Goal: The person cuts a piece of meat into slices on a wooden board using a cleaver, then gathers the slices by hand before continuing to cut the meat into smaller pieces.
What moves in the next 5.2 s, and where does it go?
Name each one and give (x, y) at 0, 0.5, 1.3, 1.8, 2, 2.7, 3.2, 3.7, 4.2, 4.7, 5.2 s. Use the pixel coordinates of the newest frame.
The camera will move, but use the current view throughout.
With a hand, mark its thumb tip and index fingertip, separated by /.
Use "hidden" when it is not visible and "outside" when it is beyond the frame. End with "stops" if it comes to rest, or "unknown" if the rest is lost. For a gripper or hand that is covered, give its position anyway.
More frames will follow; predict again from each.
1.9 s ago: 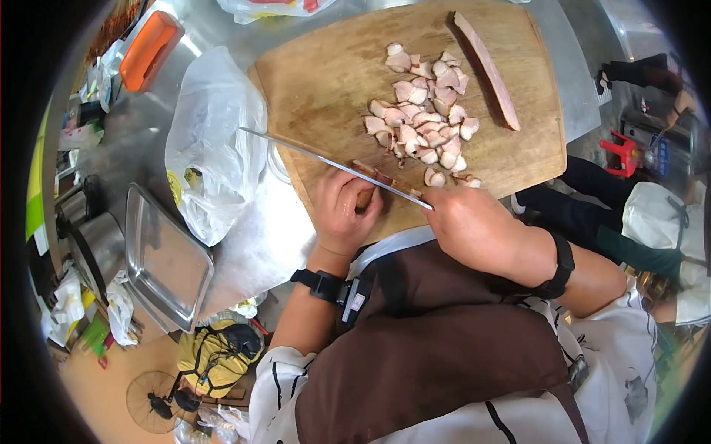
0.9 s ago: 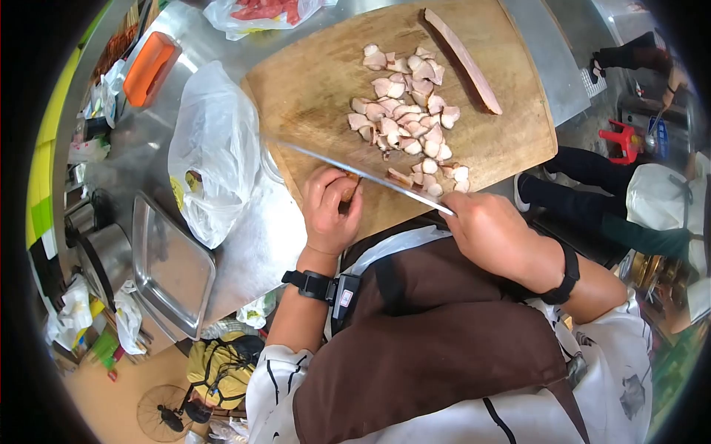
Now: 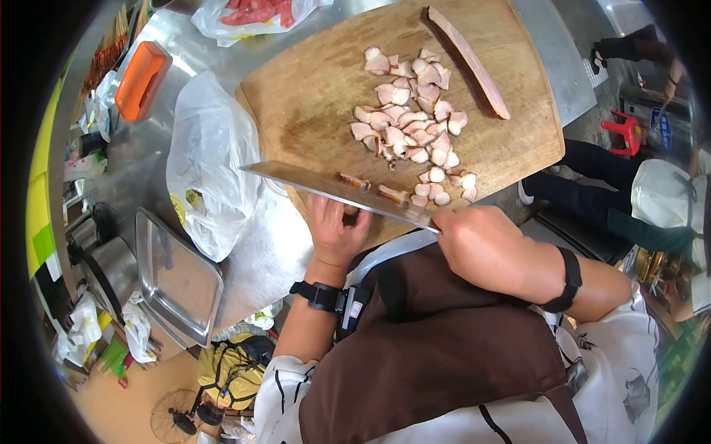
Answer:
steel cleaver with wooden handle: (339, 190) (325, 180) (293, 162) (351, 153) (355, 135) (467, 89) (490, 72) (518, 68) (517, 70) (454, 197) (436, 141)
small brown chunk of cured meat: (350, 211) (353, 208) (356, 210) (351, 199) (350, 201) (331, 190) (317, 184) (322, 188) stops
left hand: (362, 203)/(352, 190) (360, 202)/(356, 195) (363, 205)/(360, 199) (361, 212)/(348, 204) (357, 209)/(341, 200) (340, 202)/(330, 182) (336, 190)/(304, 174) (430, 224)/(426, 217) (426, 216)/(423, 218) (376, 243)/(373, 250) (374, 259)/(370, 268)
right hand: (441, 240)/(446, 232) (420, 220)/(428, 217) (380, 207)/(395, 208) (439, 218)/(445, 211) (454, 220)/(459, 214) (502, 192)/(508, 207) (526, 183)/(531, 201) (546, 172)/(548, 192) (552, 169)/(556, 184) (538, 209)/(539, 205) (526, 150)/(533, 146)

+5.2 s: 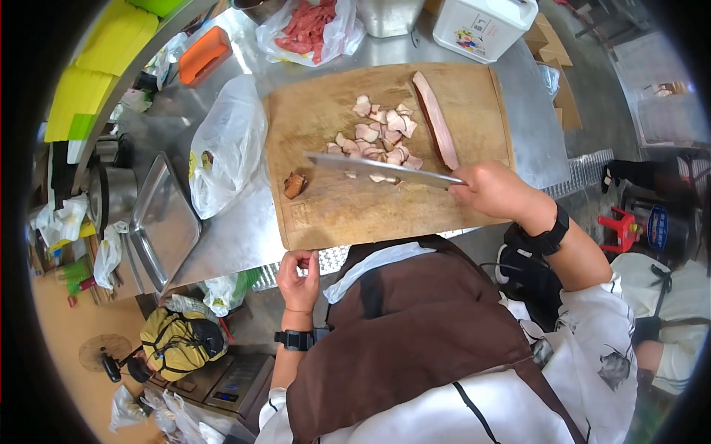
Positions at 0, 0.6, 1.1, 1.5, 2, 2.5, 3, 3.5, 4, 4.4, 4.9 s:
steel cleaver with wooden handle: (380, 169) (400, 115) (450, 153) (386, 173) (357, 173) (349, 181) (347, 187) (325, 209) (313, 214) (316, 215) (292, 199)
small brown chunk of cured meat: (294, 184) (294, 184) (295, 186) (295, 187) (298, 190) (307, 200) (303, 198) (295, 208) (291, 219) stops
left hand: (314, 253)/(309, 257) (341, 146)/(401, 143) (292, 115)/(323, 101) (306, 193)/(291, 184) (286, 194)/(284, 181) (294, 197)/(298, 191) (309, 206)/(300, 195) (304, 208)/(296, 201) (301, 210)/(296, 196) stops
right hand: (454, 190)/(464, 190) (439, 183)/(442, 192) (473, 230)/(477, 241) (434, 246)/(444, 251) (401, 254)/(409, 257) (394, 258)/(402, 258) (397, 257)/(407, 260) (393, 261)/(396, 255) (385, 265)/(387, 257) (384, 267)/(384, 258) (359, 246)/(362, 241)

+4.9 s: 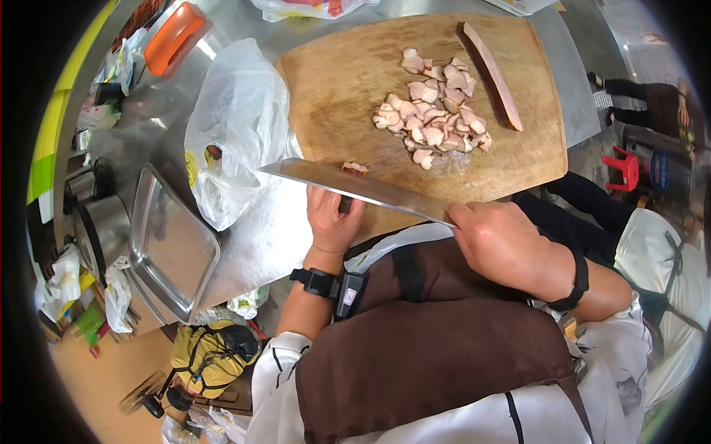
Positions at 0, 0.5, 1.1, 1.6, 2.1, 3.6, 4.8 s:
steel cleaver with wooden handle: (358, 186) (362, 184) (377, 187) (391, 188) (383, 205) (309, 173) (389, 206)
right hand: (461, 233)/(463, 226) (463, 229)/(462, 222) (463, 225)/(462, 222) (467, 227)/(474, 226) (482, 253)/(481, 244) (410, 208)/(409, 203) (488, 251)/(490, 246)

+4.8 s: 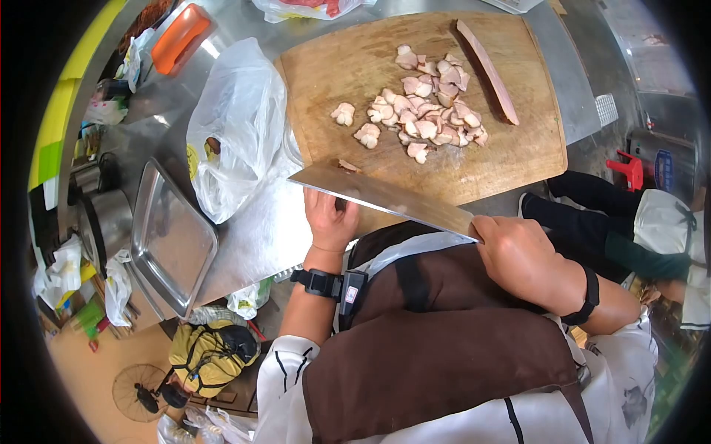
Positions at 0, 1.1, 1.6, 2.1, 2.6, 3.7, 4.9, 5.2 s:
steel cleaver with wooden handle: (380, 196) (355, 179) (386, 185) (375, 193) (372, 196) (331, 173) (387, 148) (384, 167)
small brown chunk of cured meat: (341, 203) (343, 191) (341, 190) (338, 198) (337, 202) (340, 192) (364, 186) (367, 190)
left hand: (351, 192)/(345, 177) (353, 185)/(344, 178) (353, 184)/(347, 178) (351, 189)/(343, 177) (348, 192)/(341, 179) (348, 185)/(338, 178) (373, 202)/(359, 191) (369, 196)/(363, 182)
right hand: (482, 243)/(484, 238) (444, 222)/(445, 218) (462, 224)/(468, 223) (472, 237)/(475, 231) (473, 241)/(474, 239) (418, 215)/(428, 216) (459, 212)/(468, 217) (466, 224)/(475, 224)

